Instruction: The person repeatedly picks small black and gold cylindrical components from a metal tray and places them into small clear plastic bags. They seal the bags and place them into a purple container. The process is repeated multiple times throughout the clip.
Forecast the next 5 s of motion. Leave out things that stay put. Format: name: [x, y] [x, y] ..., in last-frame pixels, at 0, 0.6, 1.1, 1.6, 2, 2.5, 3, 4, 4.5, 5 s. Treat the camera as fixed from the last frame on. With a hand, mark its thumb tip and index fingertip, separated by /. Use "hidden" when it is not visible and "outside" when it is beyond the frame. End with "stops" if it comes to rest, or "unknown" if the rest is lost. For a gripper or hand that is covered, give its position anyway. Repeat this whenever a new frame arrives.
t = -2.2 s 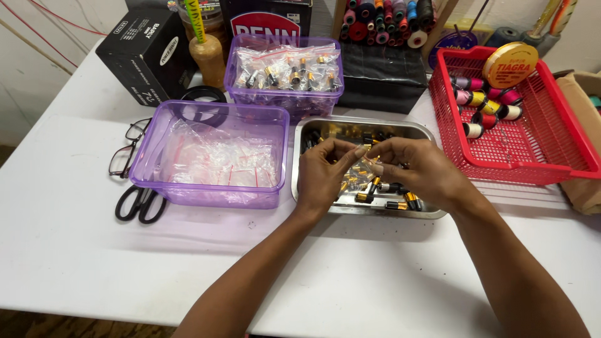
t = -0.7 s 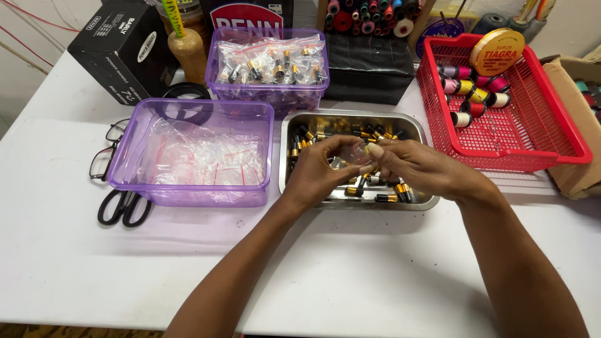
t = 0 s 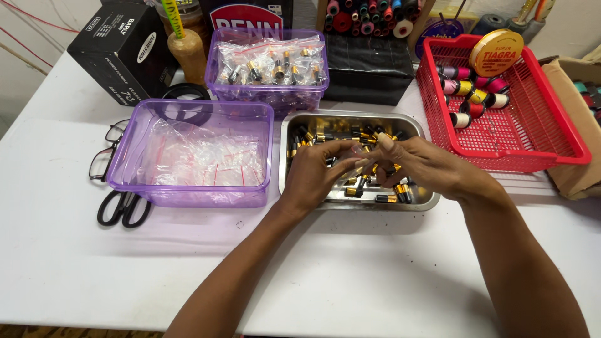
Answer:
small clear zip bag: [355, 158] [349, 161] [348, 161] [341, 154] [351, 157] [351, 154] [351, 154] [351, 159] stops
black and gold cylindrical component: hidden hidden [370, 146] [330, 159] [344, 176] [347, 175] [347, 174] [346, 177] hidden hidden
left hand: [360, 163]/[359, 144] [361, 166]/[361, 140] [361, 165]/[359, 138] [365, 163]/[355, 131] [365, 163]/[360, 144] [363, 154]/[355, 139] [363, 155]/[355, 140] [362, 165]/[354, 144] [367, 169]/[359, 148] [367, 168]/[361, 147]
right hand: [378, 135]/[357, 170] [383, 185]/[379, 182] [375, 142]/[377, 128] [356, 155]/[358, 155] [370, 148]/[368, 141] [369, 139]/[370, 145] [365, 139]/[368, 144] [354, 142]/[356, 146] [355, 144]/[357, 150] [361, 136]/[361, 142]

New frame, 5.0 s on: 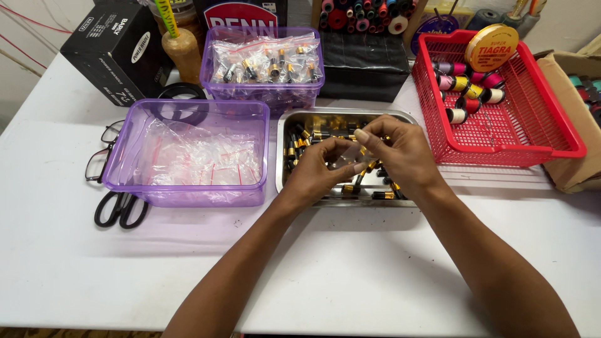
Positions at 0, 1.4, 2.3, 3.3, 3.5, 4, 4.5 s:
small clear zip bag: [351, 158] [359, 151] [358, 148] [349, 141] [353, 148] [350, 152] [353, 134]
black and gold cylindrical component: hidden [347, 151] [339, 151] [328, 146] [331, 147] [338, 149] [346, 151]
left hand: [363, 166]/[357, 146] [341, 132]/[334, 133] [361, 163]/[353, 143] [350, 142]/[345, 137] [353, 142]/[350, 139] [347, 137]/[346, 140] [342, 136]/[347, 143]
right hand: [356, 135]/[357, 140] [374, 141]/[370, 135] [373, 126]/[375, 130] [361, 149]/[362, 140] [361, 163]/[362, 134] [356, 156]/[357, 154] [368, 138]/[370, 144]

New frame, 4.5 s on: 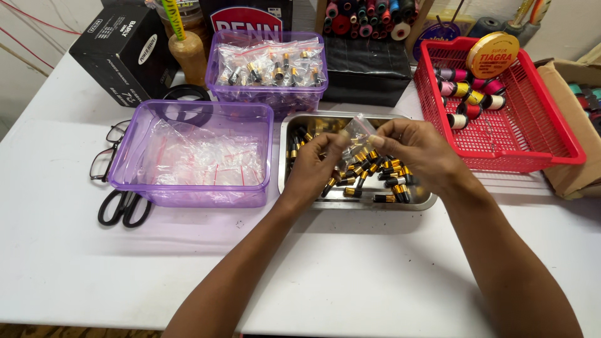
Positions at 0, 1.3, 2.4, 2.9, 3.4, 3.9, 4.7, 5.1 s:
small clear zip bag: [356, 137] [323, 104] hidden hidden hidden hidden hidden hidden
black and gold cylindrical component: [348, 153] [328, 121] hidden hidden hidden hidden hidden hidden
small clear zip bag: hidden hidden hidden hidden [236, 160] [251, 119] [364, 177] [362, 175]
left hand: [344, 139]/[350, 145] [329, 128]/[329, 131] [325, 130]/[334, 132] [214, 160]/[222, 159] [227, 165]/[223, 164] [243, 127]/[241, 124] [374, 168]/[373, 160] [370, 159]/[368, 161]
right hand: [370, 141]/[372, 146] [336, 128]/[329, 104] [283, 50]/[276, 34] [385, 163]/[382, 158] [388, 177]/[382, 177] [383, 178]/[380, 175] [378, 182]/[381, 173] [395, 171]/[392, 165]

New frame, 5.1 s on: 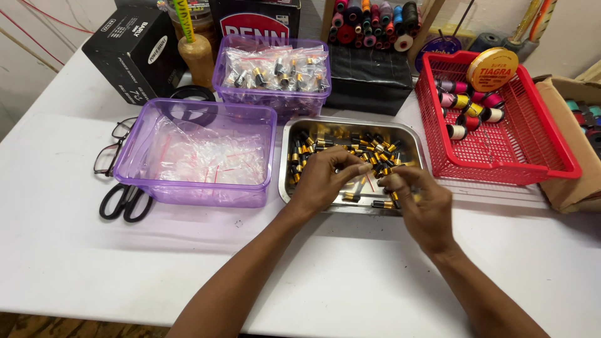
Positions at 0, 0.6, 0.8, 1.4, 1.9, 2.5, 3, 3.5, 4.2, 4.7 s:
small clear zip bag: [362, 180] [357, 169] [351, 168] [351, 165] [352, 167] [339, 158] [340, 161] [342, 162] [342, 167] [343, 170]
black and gold cylindrical component: hidden hidden hidden hidden hidden hidden hidden [378, 145] [353, 158] hidden
left hand: [369, 165]/[367, 167] [359, 149]/[360, 160] [354, 145]/[359, 154] [366, 174]/[367, 146] [370, 177]/[371, 145] [353, 170]/[350, 138] [354, 174]/[353, 143] [357, 175]/[357, 145] [356, 173]/[359, 147] [354, 169]/[357, 147]
right hand: [393, 178]/[391, 172] [375, 172]/[368, 160] [364, 180]/[359, 169] [365, 162]/[364, 166] [361, 167]/[356, 174] [376, 143]/[372, 137] [383, 147]/[377, 144] [390, 154]/[378, 142] [368, 162]/[357, 157] [347, 172]/[346, 163]

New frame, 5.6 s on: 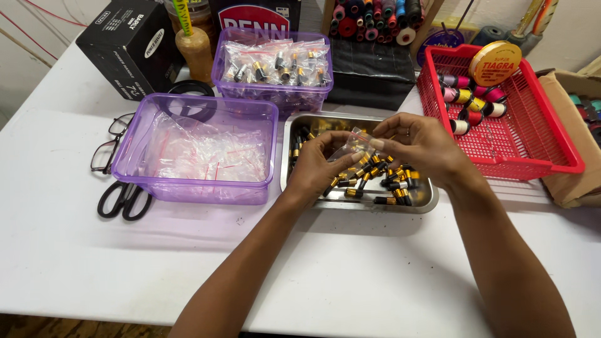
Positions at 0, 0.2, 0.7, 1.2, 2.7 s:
left hand: [367, 156]/[357, 135] [364, 147]/[357, 134] [353, 138]/[354, 137] stops
right hand: [376, 147]/[376, 134] [371, 146]/[374, 130] [371, 143]/[373, 126] [369, 136]/[370, 141] [360, 142]/[358, 144]

